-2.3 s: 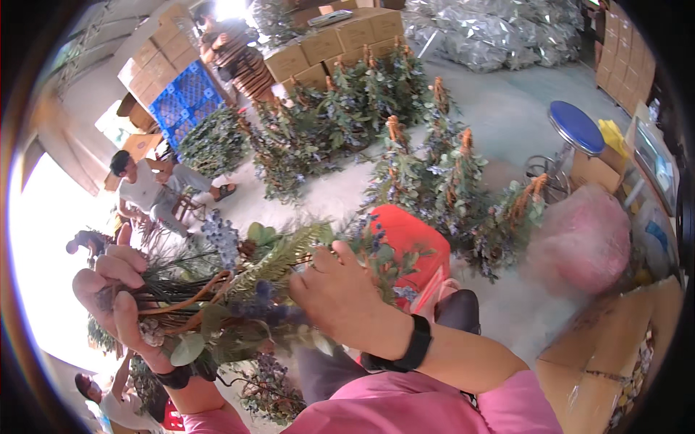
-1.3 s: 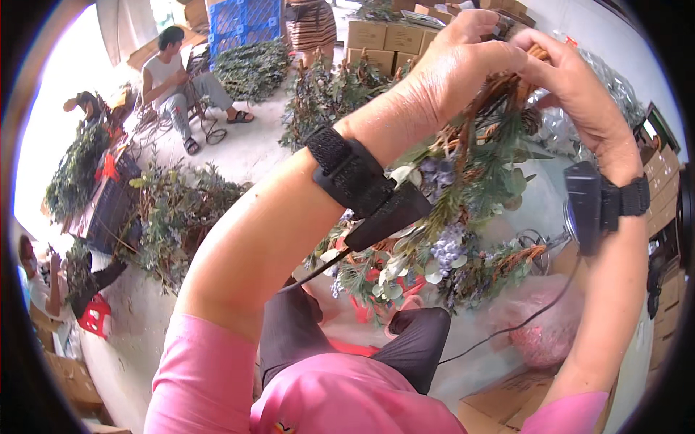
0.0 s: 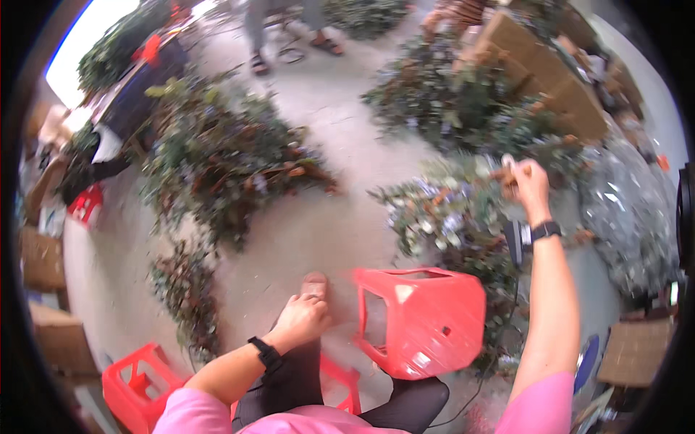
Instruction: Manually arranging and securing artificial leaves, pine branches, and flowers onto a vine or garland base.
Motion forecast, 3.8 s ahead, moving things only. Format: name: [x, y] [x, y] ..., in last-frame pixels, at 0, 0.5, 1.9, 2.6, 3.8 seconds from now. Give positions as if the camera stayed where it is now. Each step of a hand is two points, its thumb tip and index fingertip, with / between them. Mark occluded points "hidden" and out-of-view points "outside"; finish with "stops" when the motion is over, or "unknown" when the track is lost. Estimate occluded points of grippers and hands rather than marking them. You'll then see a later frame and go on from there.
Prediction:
vine cone tree with leaves and blue berries: [445, 212] [437, 233] [444, 223] stops
vine cone tree with leaves and blue berries: [187, 298] [187, 298] [191, 288] [197, 288] [148, 246]
red plastic stool: [421, 320] [421, 320] [403, 306] [406, 308] [415, 313]
left hand: [330, 319]/[325, 316] [341, 312]/[333, 309] [195, 309]/[187, 301] [204, 303]/[209, 310] [137, 280]/[137, 285]
right hand: [518, 166]/[523, 176] [499, 201]/[508, 193] [426, 361]/[459, 344] [415, 366]/[454, 353] [448, 332]/[452, 336]

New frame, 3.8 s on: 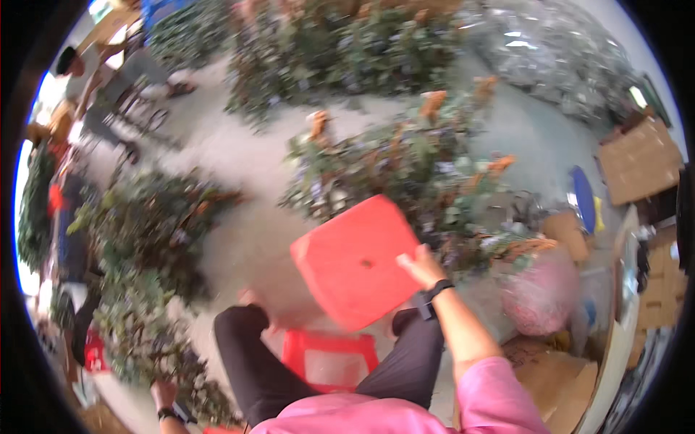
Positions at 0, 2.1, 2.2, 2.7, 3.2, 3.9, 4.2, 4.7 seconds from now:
vine cone tree with leaves and blue berries: [152, 347] [226, 320] [229, 316] [144, 328] [107, 293] [155, 304] [132, 350] [131, 350]
red plastic stool: [358, 260] [291, 325] stops
left hand: [161, 377]/[164, 381] [179, 303]/[183, 302] [180, 300]/[187, 298] [88, 262]/[94, 246] unknown
right hand: [401, 257]/[413, 258] [314, 304]/[302, 272] [316, 301]/[304, 272] [317, 295]/[311, 263] [278, 289]/[276, 241] [261, 233]/[262, 206] [152, 307]/[133, 248] [210, 248]/[176, 211]

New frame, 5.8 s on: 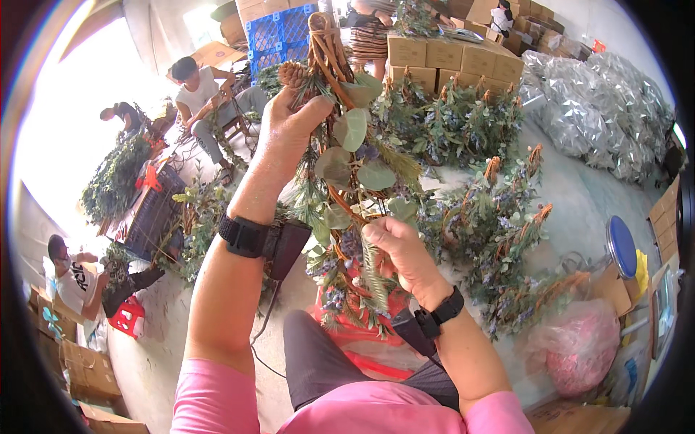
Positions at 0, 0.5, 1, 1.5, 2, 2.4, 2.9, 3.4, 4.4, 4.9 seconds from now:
vine cone tree with leaves and blue berries: [350, 184] [349, 181] [328, 194] [279, 217] [277, 222] [288, 218] [307, 218] [297, 225] [307, 207] [284, 220]
left hand: [328, 100]/[329, 89] [325, 98]/[328, 85] [276, 116]/[283, 105] [184, 179]/[193, 148] [182, 188]/[191, 156] [186, 170]/[201, 147] [191, 154]/[206, 135] [173, 179]/[192, 165] [194, 129]/[216, 114] [180, 134]/[198, 124]
right hand: [368, 228]/[371, 240] [347, 248]/[349, 246] [360, 298]/[367, 295] [338, 232]/[328, 197] [335, 228]/[329, 211] [339, 239]/[347, 240] [322, 286]/[324, 280] [334, 306]/[349, 295] [364, 272]/[371, 261] [414, 240]/[412, 232]

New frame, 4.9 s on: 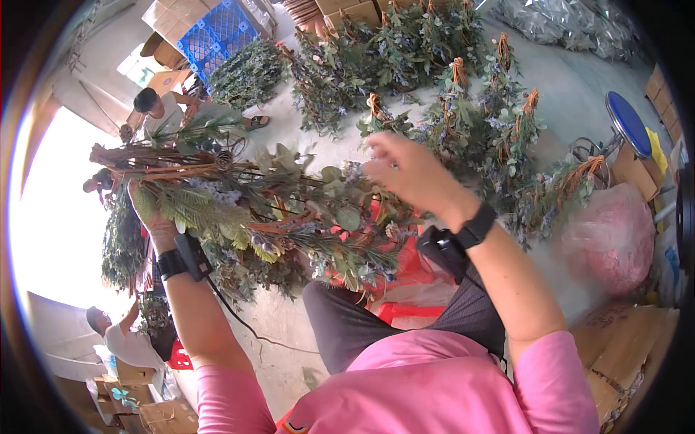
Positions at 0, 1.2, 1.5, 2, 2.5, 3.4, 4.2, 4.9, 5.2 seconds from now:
vine cone tree with leaves and blue berries: [255, 204] [251, 209] [253, 211] [260, 219] [256, 218] [264, 222] [260, 230] [273, 222] [274, 218]
green artificial fern sprig: hidden hidden hidden hidden hidden hidden hidden [476, 169] [372, 188]
left hand: [133, 178]/[144, 161] [132, 203]/[143, 187] [130, 206]/[140, 188] [135, 209]/[142, 195] [129, 217]/[135, 204] [112, 225]/[118, 218] [111, 245]/[124, 242] [117, 233]/[130, 230] [116, 228]/[128, 226]
right hand: [373, 174]/[372, 166] [361, 195]/[354, 188] [344, 173]/[343, 175] [394, 203]/[383, 199] [388, 228]/[380, 208] [365, 248]/[357, 236] [354, 236]/[351, 240] [462, 200]/[454, 209] [374, 226]/[373, 229]

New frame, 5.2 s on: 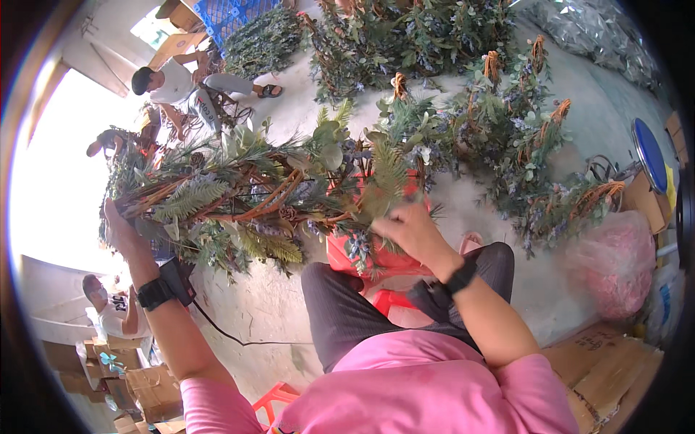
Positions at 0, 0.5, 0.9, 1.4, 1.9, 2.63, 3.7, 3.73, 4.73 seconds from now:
green artificial fern sprig: [388, 176] [413, 164] [411, 164] [410, 162] [411, 164] [408, 170] [413, 165] stops
right hand: [386, 217]/[384, 220] [389, 190]/[391, 198] [384, 189]/[387, 200] [386, 185]/[387, 196] [384, 186]/[387, 197] [380, 192]/[380, 202] [387, 187]/[387, 197] [387, 187]/[387, 197] [390, 184]/[394, 201]

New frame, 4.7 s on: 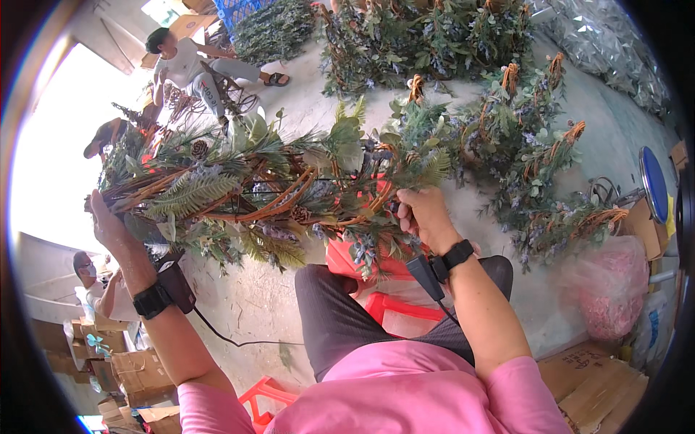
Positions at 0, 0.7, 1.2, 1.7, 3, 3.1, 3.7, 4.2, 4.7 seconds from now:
vine cone tree with leaves and blue berries: [271, 191] [271, 192] [273, 192] [274, 195] [274, 193] [274, 193] [278, 194] [284, 202] [283, 205]
green artificial fern sprig: [429, 171] [431, 176] [434, 178] [431, 184] [423, 196] [422, 197] [430, 186] [393, 234] [412, 246]
left hand: [94, 192]/[105, 187] [94, 190]/[103, 187] [92, 190]/[99, 187] [93, 191]/[101, 187] [93, 187]/[103, 182] [93, 187]/[103, 183] [94, 185]/[104, 182] [95, 210]/[108, 206] [83, 217]/[92, 206]
right hand: [401, 191]/[404, 209] [398, 196]/[399, 208] [401, 194]/[397, 201] [400, 197]/[397, 203] [391, 208]/[389, 216] [391, 209]/[389, 216] [439, 195]/[442, 189] [414, 240]/[414, 223] [435, 200]/[434, 186]

